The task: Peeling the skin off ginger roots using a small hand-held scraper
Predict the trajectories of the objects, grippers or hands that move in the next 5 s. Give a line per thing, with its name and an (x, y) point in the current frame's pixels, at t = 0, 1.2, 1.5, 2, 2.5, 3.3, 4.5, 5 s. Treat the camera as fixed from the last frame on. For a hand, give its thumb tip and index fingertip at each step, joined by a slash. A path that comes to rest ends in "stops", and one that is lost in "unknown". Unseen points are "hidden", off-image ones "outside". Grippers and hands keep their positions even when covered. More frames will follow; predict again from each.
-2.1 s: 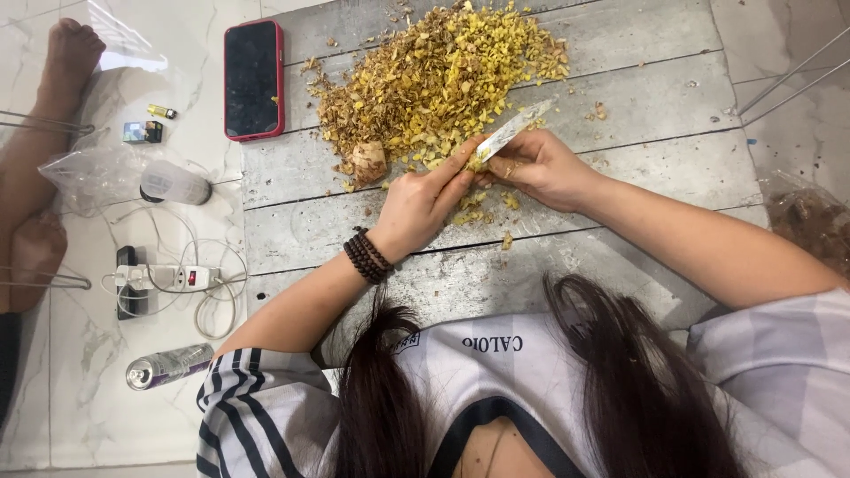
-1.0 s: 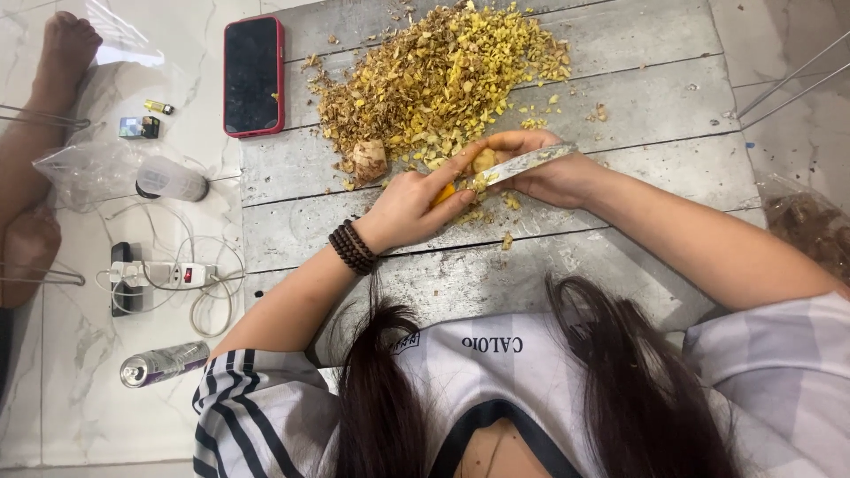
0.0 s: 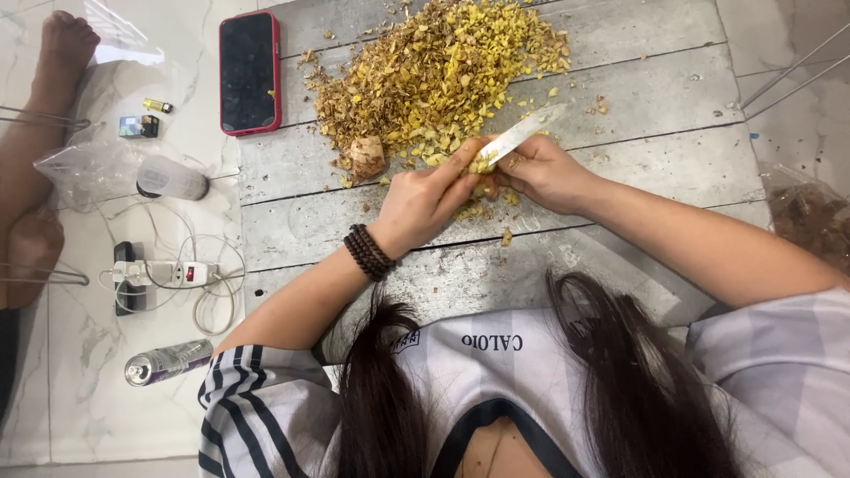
small knife with yellow handle: (502, 145) (471, 117) (481, 135) (498, 133) (499, 136) (501, 132) (493, 123) (505, 141)
small peeled yellow ginger piece: (483, 158) (484, 136) (471, 133) (482, 129) (478, 135) (479, 131) (473, 127) (476, 140)
left hand: (471, 175)/(477, 137) (445, 152)/(443, 106) (453, 168)/(449, 109) (472, 164)/(477, 109) (467, 162)/(474, 114) (471, 163)/(474, 114) (468, 156)/(465, 97) (473, 169)/(475, 112)
right hand: (497, 150)/(471, 142) (494, 149)/(486, 117) (482, 150)/(484, 112) (485, 157)/(494, 119) (483, 158)/(490, 126) (481, 152)/(491, 116) (482, 144)/(477, 111) (484, 144)/(481, 125)

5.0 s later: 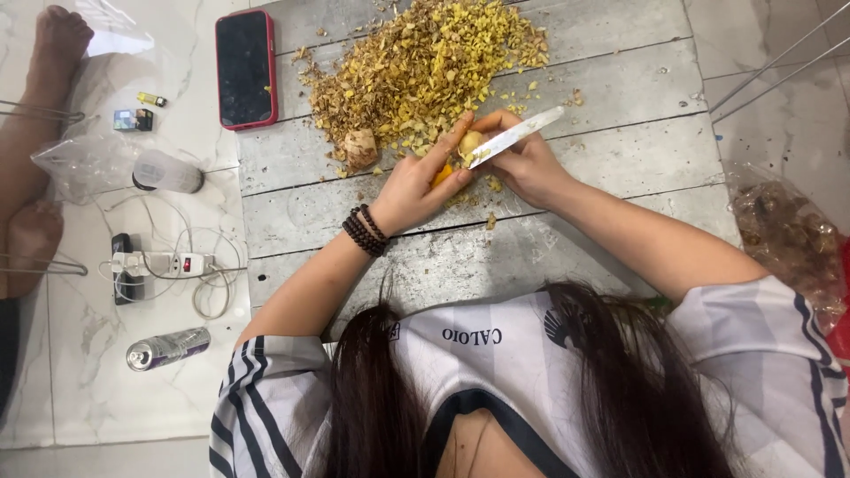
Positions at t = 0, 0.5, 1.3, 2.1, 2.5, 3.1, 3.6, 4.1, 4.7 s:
small knife with yellow handle: (498, 143) (497, 145) (493, 129) (493, 128) (484, 116) (488, 119) (478, 116) (491, 140) (489, 136)
left hand: (469, 170)/(470, 116) (465, 168)/(467, 116) (470, 159)/(478, 121) (470, 161)/(479, 117) (458, 149)/(462, 104) (464, 153)/(474, 111) (453, 149)/(460, 111) (466, 167)/(469, 111) (463, 163)/(468, 115)
right hand: (479, 146)/(475, 128) (490, 128)/(474, 123) (487, 139)/(469, 132) (487, 137)/(469, 125) (484, 133)/(469, 117) (482, 140)/(470, 119) (481, 132)/(470, 115) (485, 135)/(473, 118) (477, 150)/(464, 121)

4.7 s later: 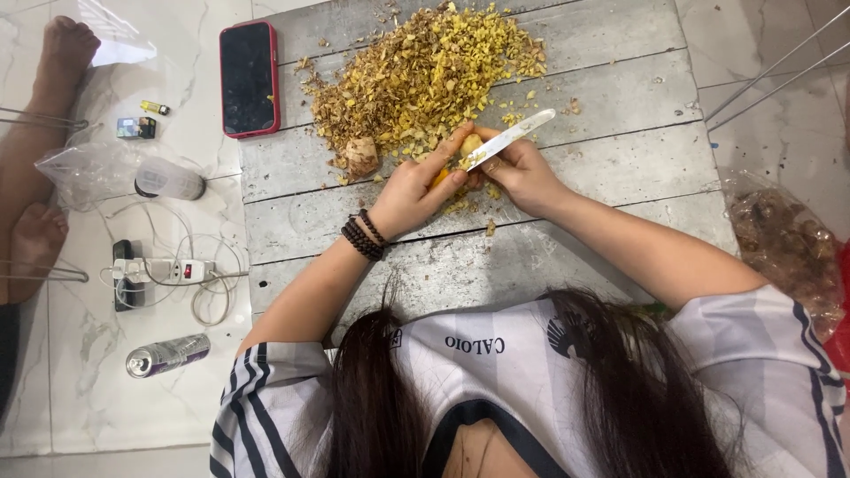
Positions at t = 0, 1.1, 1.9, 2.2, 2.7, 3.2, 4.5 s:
right hand: (478, 159)/(466, 131) (482, 152)/(468, 136) (491, 151)/(474, 135) (489, 162)/(474, 130) (493, 156)/(478, 146) (490, 152)/(468, 141) (482, 156)/(465, 145)

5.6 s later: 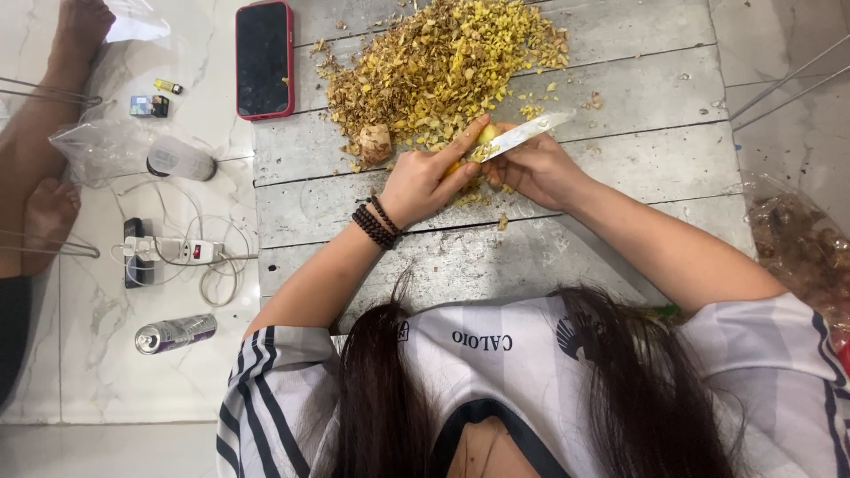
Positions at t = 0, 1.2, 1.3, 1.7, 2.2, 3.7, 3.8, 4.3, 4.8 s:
small knife with yellow handle: (506, 141) (507, 133) (506, 136) (511, 145) (508, 140) (506, 139) (504, 139) (499, 119) (497, 124)
right hand: (505, 149)/(484, 131) (507, 141)/(484, 125) (506, 147)/(482, 130) (506, 142)/(482, 126) (506, 143)/(498, 113) (499, 150)/(488, 120) (498, 150)/(486, 121) stops

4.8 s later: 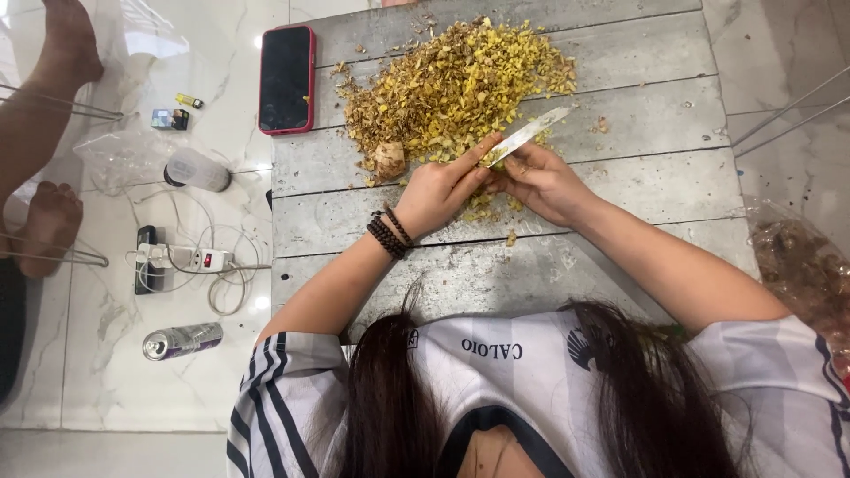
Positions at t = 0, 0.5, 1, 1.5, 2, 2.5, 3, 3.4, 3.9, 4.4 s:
small knife with yellow handle: (510, 143) (515, 167) (510, 149) (630, 206) (491, 148) (482, 143) (572, 190) (477, 123) (471, 109) (477, 118)
left hand: (485, 175)/(498, 133) (486, 188)/(496, 137) (480, 177)/(491, 134) (583, 223)/(589, 182) (459, 185)/(461, 130) (457, 184)/(460, 151) (515, 207)/(533, 186) (437, 161)/(442, 142) (437, 155)/(446, 118) (443, 165)/(459, 128)
right hand: (510, 162)/(493, 144) (511, 167)/(494, 142) (510, 162)/(492, 143) (510, 170)/(494, 146) (518, 154)/(501, 141) (510, 161)/(493, 148) (498, 164)/(483, 152) (505, 165)/(493, 151) (506, 165)/(501, 143) (499, 177)/(505, 155)

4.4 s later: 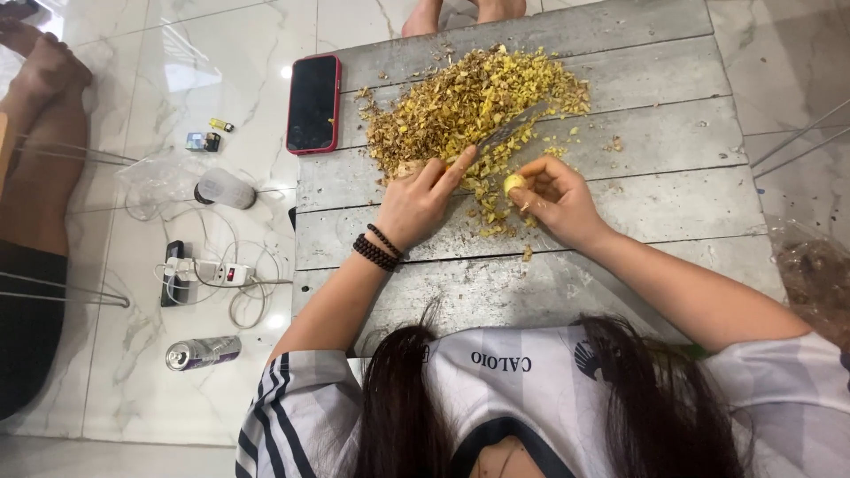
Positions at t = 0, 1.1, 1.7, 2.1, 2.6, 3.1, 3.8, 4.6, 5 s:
small knife with yellow handle: (491, 139) (538, 173) (522, 166) (524, 189) (529, 196) (528, 197) (527, 196) (528, 207) (640, 176)
small peeled yellow ginger piece: (514, 185) (506, 197) (531, 195) (535, 193) (541, 190) (540, 184) (531, 187) (524, 196) hidden
left hand: (458, 184)/(474, 149) (492, 207)/(503, 170) (483, 210)/(490, 165) (484, 217)/(498, 175) (489, 217)/(498, 170) (489, 223)/(495, 174) (492, 216)/(499, 170) (493, 222)/(502, 176) (582, 192)/(600, 119)
right hand: (511, 196)/(517, 175) (501, 207)/(517, 192) (513, 202)/(536, 189) (527, 197)/(550, 187) (534, 204)/(551, 189) (535, 207)/(544, 179) (534, 213)/(533, 182) (526, 217)/(525, 187) (549, 205)/(549, 205)

